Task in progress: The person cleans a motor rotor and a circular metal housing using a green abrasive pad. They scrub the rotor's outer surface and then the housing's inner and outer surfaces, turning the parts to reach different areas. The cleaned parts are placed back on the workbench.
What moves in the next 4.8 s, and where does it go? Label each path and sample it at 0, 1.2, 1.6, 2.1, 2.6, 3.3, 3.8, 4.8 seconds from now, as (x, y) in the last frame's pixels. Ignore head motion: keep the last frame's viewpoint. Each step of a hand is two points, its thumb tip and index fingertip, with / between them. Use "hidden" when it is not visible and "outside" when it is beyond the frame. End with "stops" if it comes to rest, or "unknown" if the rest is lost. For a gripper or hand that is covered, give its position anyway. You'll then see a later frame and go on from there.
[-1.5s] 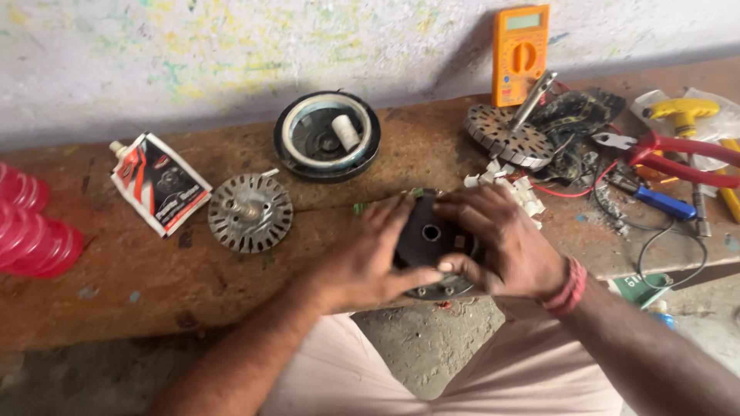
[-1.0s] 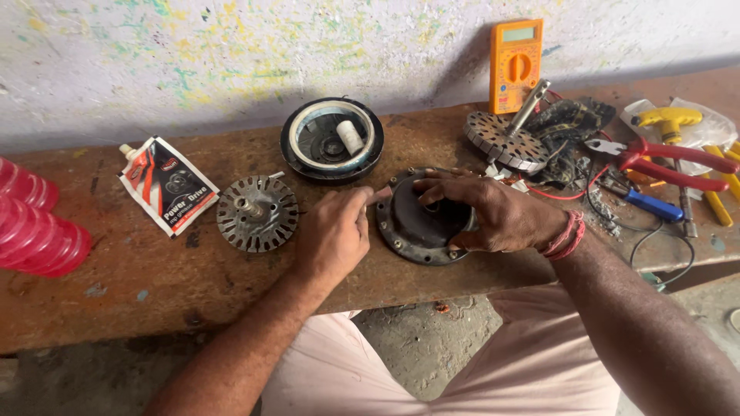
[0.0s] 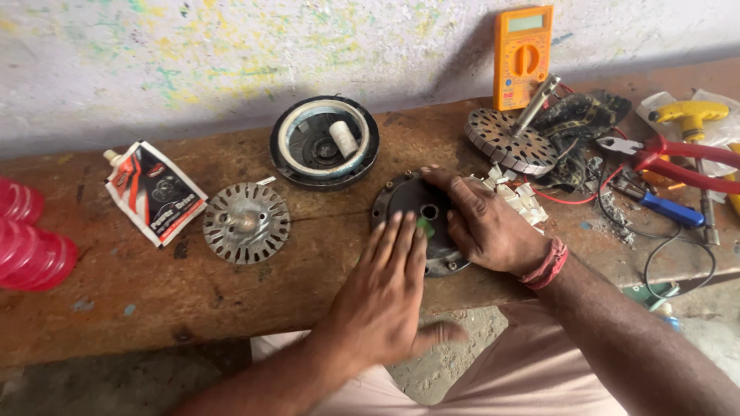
green abrasive pad: (424, 228) (428, 220) (422, 196) (425, 231) (424, 223) (425, 200) (428, 228) (423, 220)
left hand: (465, 325)/(415, 213) (465, 324)/(419, 212) (475, 304)/(419, 198) (474, 330)/(418, 218) (467, 321)/(419, 217) (471, 315)/(420, 200) (465, 336)/(421, 221) (473, 324)/(421, 208)

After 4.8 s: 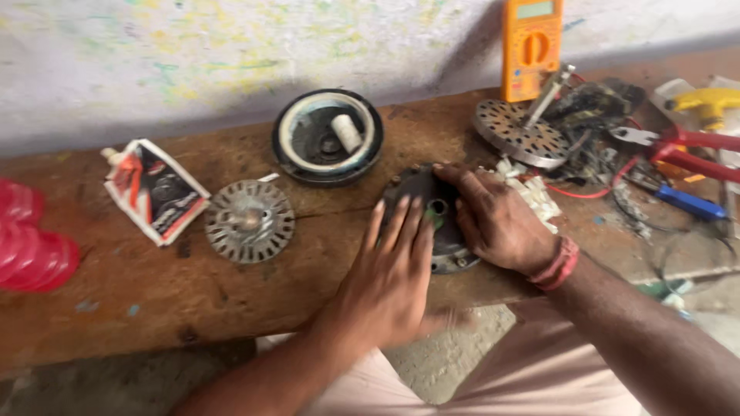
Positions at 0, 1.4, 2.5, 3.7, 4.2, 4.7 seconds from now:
green abrasive pad: (431, 218) (424, 182) (532, 151) hidden hidden hidden
left hand: (484, 323)/(429, 206) (477, 286)/(419, 185) (444, 235)/(415, 176) (455, 260)/(418, 152) (448, 263)/(423, 154) (447, 261)/(424, 157)
right hand: (466, 208)/(443, 168) (461, 205)/(441, 169) (544, 133)/(532, 132) (458, 214)/(474, 210) (459, 206)/(474, 207) (455, 190)/(471, 189)

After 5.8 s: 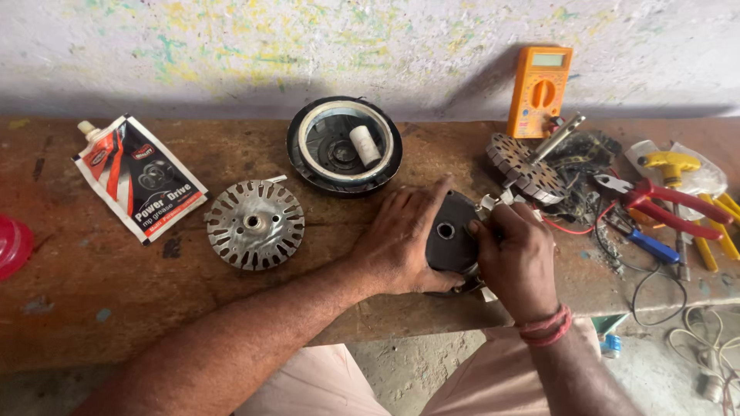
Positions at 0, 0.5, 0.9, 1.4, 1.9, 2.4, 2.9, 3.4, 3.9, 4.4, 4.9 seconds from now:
right hand: (470, 215)/(485, 218) (470, 210)/(482, 208) (469, 216)/(482, 221) (465, 206)/(476, 206) (455, 191)/(470, 193) (451, 209)/(467, 212) (458, 242)/(472, 246) (452, 248)/(466, 248) (456, 223)/(466, 222) (448, 204)/(459, 203) (445, 207)/(457, 207)

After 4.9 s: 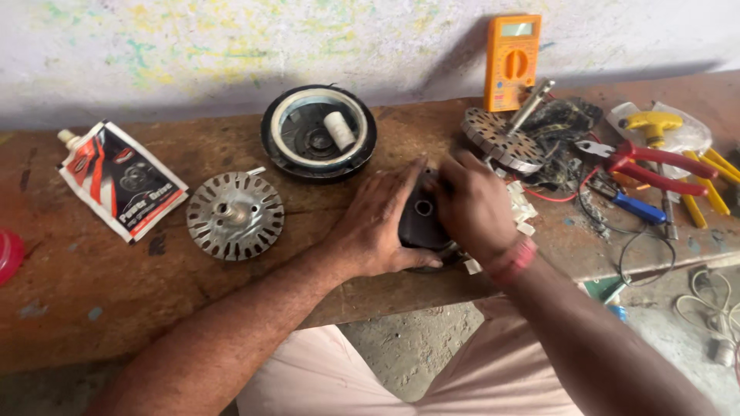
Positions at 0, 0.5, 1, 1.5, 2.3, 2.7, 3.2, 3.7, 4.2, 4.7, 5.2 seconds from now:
dark round metal motor housing with flange: (423, 217) (425, 214) (429, 211) (427, 210) (434, 216) (450, 195) (454, 172) (437, 173) (438, 179) (439, 174) (413, 170)
green abrasive pad: hidden hidden hidden hidden (554, 218) (563, 219) (567, 219) (570, 223) (578, 242) (545, 241) (440, 153)
left hand: (440, 268)/(423, 152) (437, 265)/(423, 152) (436, 266)/(420, 151) (434, 263)/(423, 149) (431, 264)/(425, 148) (433, 255)/(464, 168) (437, 232)/(477, 171) (431, 169)/(401, 96) (436, 196)/(408, 110) (441, 220)/(425, 157) (434, 221)/(418, 156)
right hand: (430, 181)/(442, 180) (438, 203)/(448, 201) (428, 217)/(438, 211) (430, 221)/(441, 216) (567, 198)/(560, 203) (575, 211)/(577, 202) (576, 213)/(581, 198) (578, 218)/(581, 198) (615, 209)/(581, 205) (575, 195)/(546, 188) (432, 145)/(448, 136)

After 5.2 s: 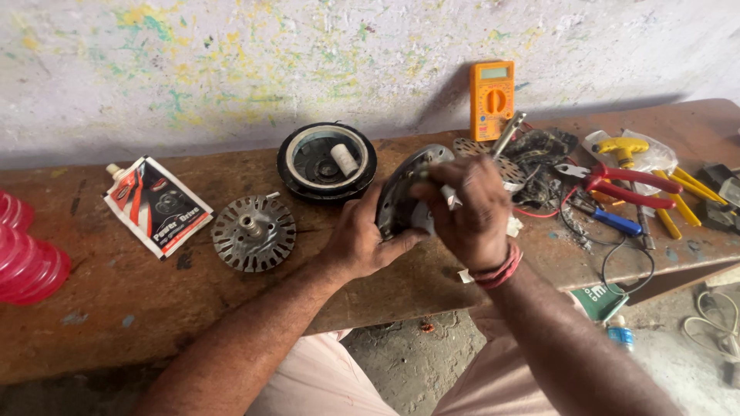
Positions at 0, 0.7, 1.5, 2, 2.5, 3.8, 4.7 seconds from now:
dark round metal motor housing with flange: (407, 194) (421, 196) (423, 184) (422, 195) (410, 200) (445, 161) (407, 198)
green abrasive pad: (425, 178) (472, 153) (408, 205) (424, 188) (417, 194) (525, 242) hidden
left hand: (427, 237)/(411, 183) (425, 239)/(411, 190) (427, 240)/(409, 193) (431, 238)/(411, 194) (428, 240)/(415, 190) (442, 169)/(432, 159) (394, 175)/(398, 139)
right hand: (419, 172)/(431, 164) (485, 150)/(473, 159) (422, 214)/(407, 208) (432, 197)/(421, 188) (446, 190)/(425, 184) (531, 229)/(539, 231) (442, 219)/(436, 202)

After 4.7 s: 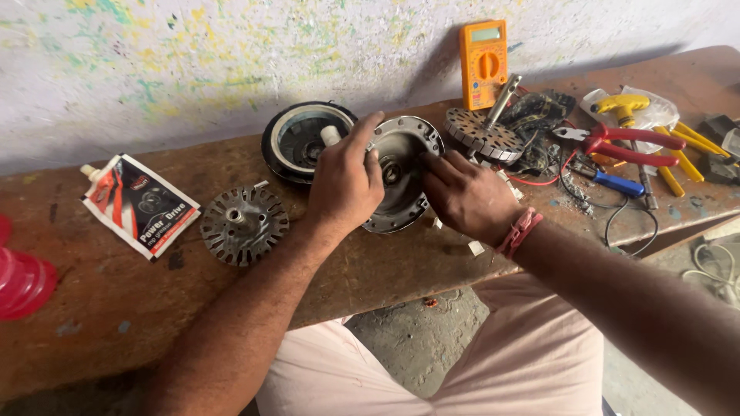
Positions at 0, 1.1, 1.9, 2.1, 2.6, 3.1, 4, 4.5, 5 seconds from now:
left hand: (380, 151)/(381, 111) (374, 164)/(368, 119) (379, 164)/(373, 119) (376, 162)/(371, 120) (377, 164)/(371, 119) (378, 161)/(372, 115) (377, 164)/(375, 121) (375, 162)/(372, 118) (366, 162)/(363, 119)
right hand: (433, 193)/(426, 176) (420, 202)/(406, 185) (386, 219)/(377, 208) (427, 200)/(417, 189) (430, 202)/(419, 187) (428, 210)/(418, 199) (383, 218)/(372, 210) (391, 219)/(375, 207) (386, 224)/(373, 216)

